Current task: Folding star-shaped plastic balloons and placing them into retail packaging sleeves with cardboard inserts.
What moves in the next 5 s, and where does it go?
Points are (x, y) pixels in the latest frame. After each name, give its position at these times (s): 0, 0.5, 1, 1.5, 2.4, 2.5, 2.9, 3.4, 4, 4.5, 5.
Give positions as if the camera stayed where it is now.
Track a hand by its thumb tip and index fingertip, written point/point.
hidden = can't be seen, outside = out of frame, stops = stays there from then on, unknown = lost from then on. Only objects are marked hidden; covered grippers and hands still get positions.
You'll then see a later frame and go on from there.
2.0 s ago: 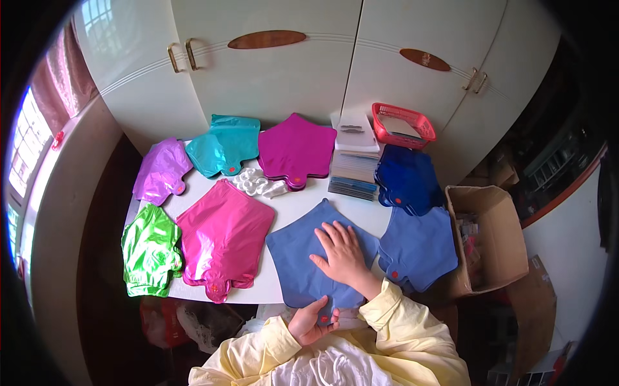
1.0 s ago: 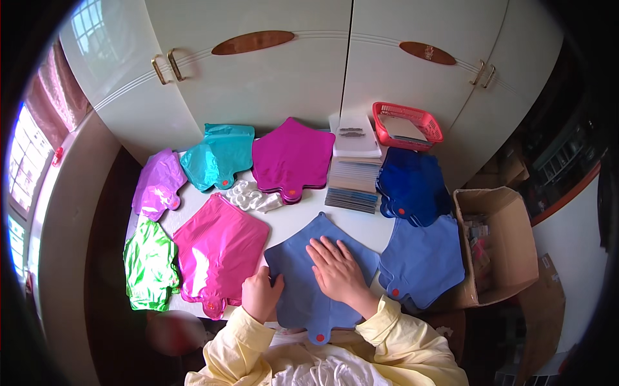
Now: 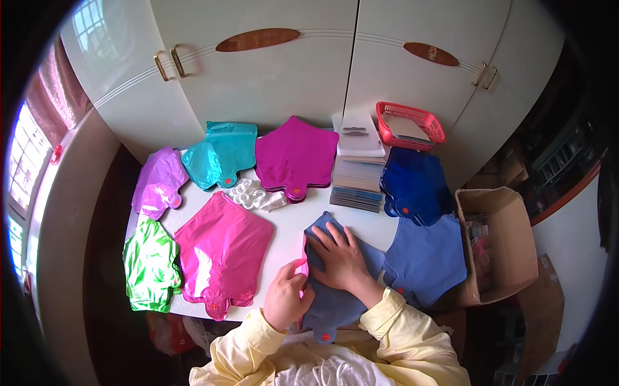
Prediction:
blue and pink star balloon stack: (329, 273) (333, 273) (333, 274) (332, 274) (325, 262) stops
left hand: (308, 285)/(302, 285) (319, 289)/(319, 278) (312, 282)/(315, 266) (310, 284)/(314, 253) (304, 272)/(303, 239) (305, 271)/(303, 236) (300, 258)/(297, 228) (300, 265)/(296, 228) (309, 313)/(298, 253) (305, 280)/(293, 223) (309, 295)/(326, 247)
right hand: (312, 267)/(311, 236) (330, 252)/(328, 246) (330, 257)/(334, 253) (331, 256)/(335, 252) (323, 250)/(327, 232) (312, 265)/(310, 244) (313, 281)/(316, 245) (311, 289)/(316, 245) (313, 307)/(317, 245) (315, 310)/(317, 245) (335, 245)/(351, 227)

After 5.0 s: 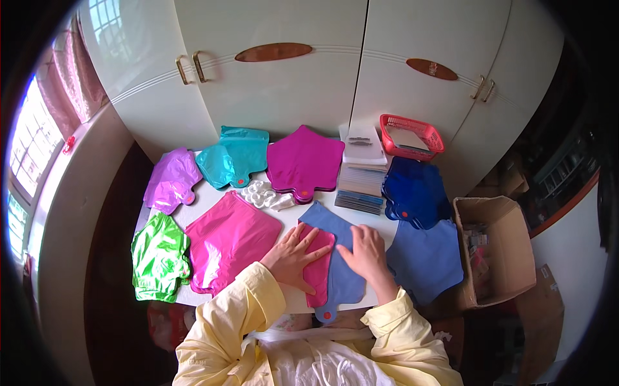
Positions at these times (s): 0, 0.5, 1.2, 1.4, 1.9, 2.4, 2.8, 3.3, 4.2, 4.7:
left hand: (312, 291)/(330, 245) (317, 291)/(333, 246) (325, 290)/(329, 242) (324, 289)/(326, 244) (317, 256)/(311, 247) (310, 241)/(304, 239) (307, 240)/(302, 238) (308, 240)/(303, 239) (333, 264)/(343, 257) (332, 240)/(331, 230)
right hand: (338, 244)/(354, 228) (352, 237)/(366, 228) (343, 274)/(343, 249) (338, 276)/(339, 252) (332, 277)/(334, 258) (330, 279)/(331, 261) (330, 282)/(330, 266) stops

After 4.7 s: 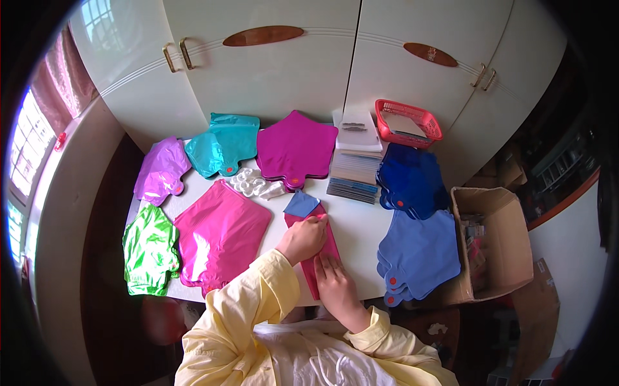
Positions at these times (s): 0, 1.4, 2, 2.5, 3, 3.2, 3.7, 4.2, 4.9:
left hand: (324, 230)/(323, 219) (320, 219)/(320, 198) (320, 222)/(320, 199) (321, 222)/(320, 197) (325, 226)/(319, 198) (321, 228)/(316, 201) (302, 236)/(280, 199) (305, 250)/(292, 247) (303, 248)/(293, 244)
right hand: (321, 277)/(321, 258) (332, 221)/(335, 219) (336, 246)/(352, 234) (346, 281)/(359, 262) (332, 279)/(327, 271) (325, 274)/(321, 265) (324, 273)/(315, 256) (322, 270)/(312, 256) (320, 267)/(311, 259)

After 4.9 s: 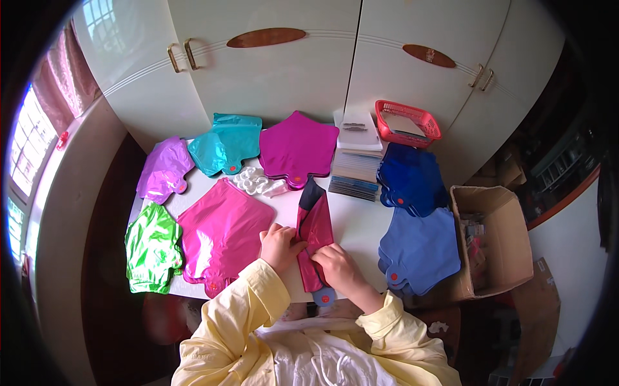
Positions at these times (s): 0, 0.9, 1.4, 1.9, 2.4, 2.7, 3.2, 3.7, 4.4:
blue and pink star balloon stack: (317, 244) (316, 247) (320, 256) (325, 269) (325, 274) (325, 274) (325, 279) (323, 296) (313, 289)
left hand: (306, 246)/(296, 241) (304, 249)/(295, 245) (301, 251)/(301, 247) (299, 257)/(310, 247) (295, 264)/(311, 249) (297, 274)/(309, 250) (303, 296)/(306, 255) (304, 302)/(310, 285) (297, 292)/(299, 287)
right hand: (322, 264)/(313, 256) (325, 261)/(329, 248) (325, 261)/(327, 247) (322, 277)/(329, 251) (326, 281)/(331, 254) (335, 276)/(335, 253) (339, 273)/(321, 267) (338, 296)/(323, 287) (333, 287)/(327, 288)

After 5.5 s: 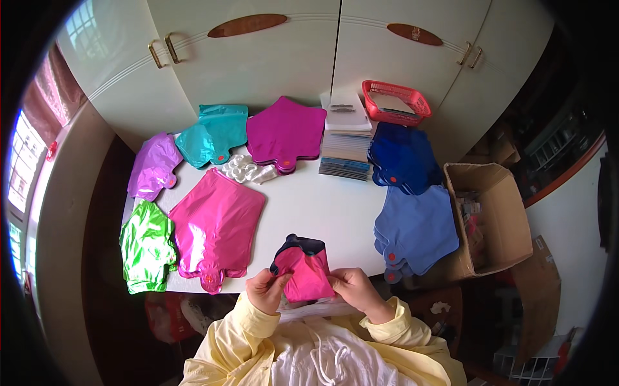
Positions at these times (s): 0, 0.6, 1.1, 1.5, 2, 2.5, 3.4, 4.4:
blue and pink star balloon stack: (303, 271) (305, 275) (309, 278) (310, 276) (304, 271) (308, 268) (312, 238) (312, 236)
left hand: (289, 273)/(281, 283) (288, 276)/(277, 287) (292, 279)/(279, 289) (294, 280)/(282, 287) (288, 274)/(280, 280) (294, 270)/(283, 279) (295, 230)/(296, 233) (296, 231)/(293, 234)
right hand: (323, 279)/(320, 282) (323, 292)/(323, 297) (324, 277)/(318, 276) (319, 271)/(319, 269) (324, 274)/(321, 272) (321, 273)/(327, 269) (322, 229)/(323, 233) (330, 223)/(329, 220)

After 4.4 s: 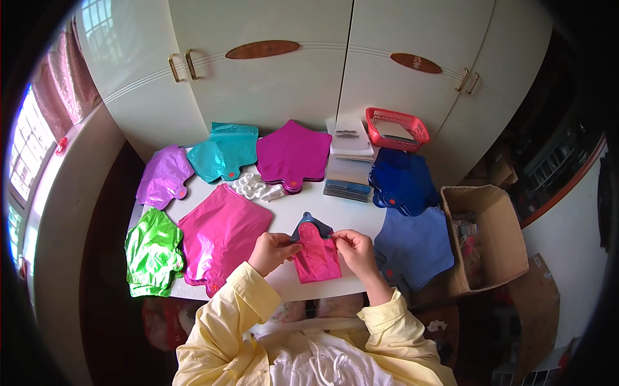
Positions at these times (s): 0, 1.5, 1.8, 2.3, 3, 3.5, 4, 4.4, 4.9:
blue and pink star balloon stack: (315, 252) (314, 250) (315, 254) (315, 255) (315, 262) (316, 261) (319, 260) (318, 263) (310, 264)
left hand: (301, 246)/(297, 250) (297, 239)/(295, 240) (298, 243)/(296, 243) (298, 242)/(295, 238) (295, 260)/(297, 255) (292, 268)/(295, 259) (323, 278)/(314, 248) (322, 282)/(313, 250) (318, 277)/(317, 257)
right hand: (332, 240)/(331, 237) (324, 235)/(328, 238) (323, 236)/(325, 236) (327, 237)/(329, 233) (325, 247)/(319, 233) (322, 258)/(320, 252) (323, 258)/(320, 253) (325, 260)/(323, 251) (311, 266)/(314, 240)

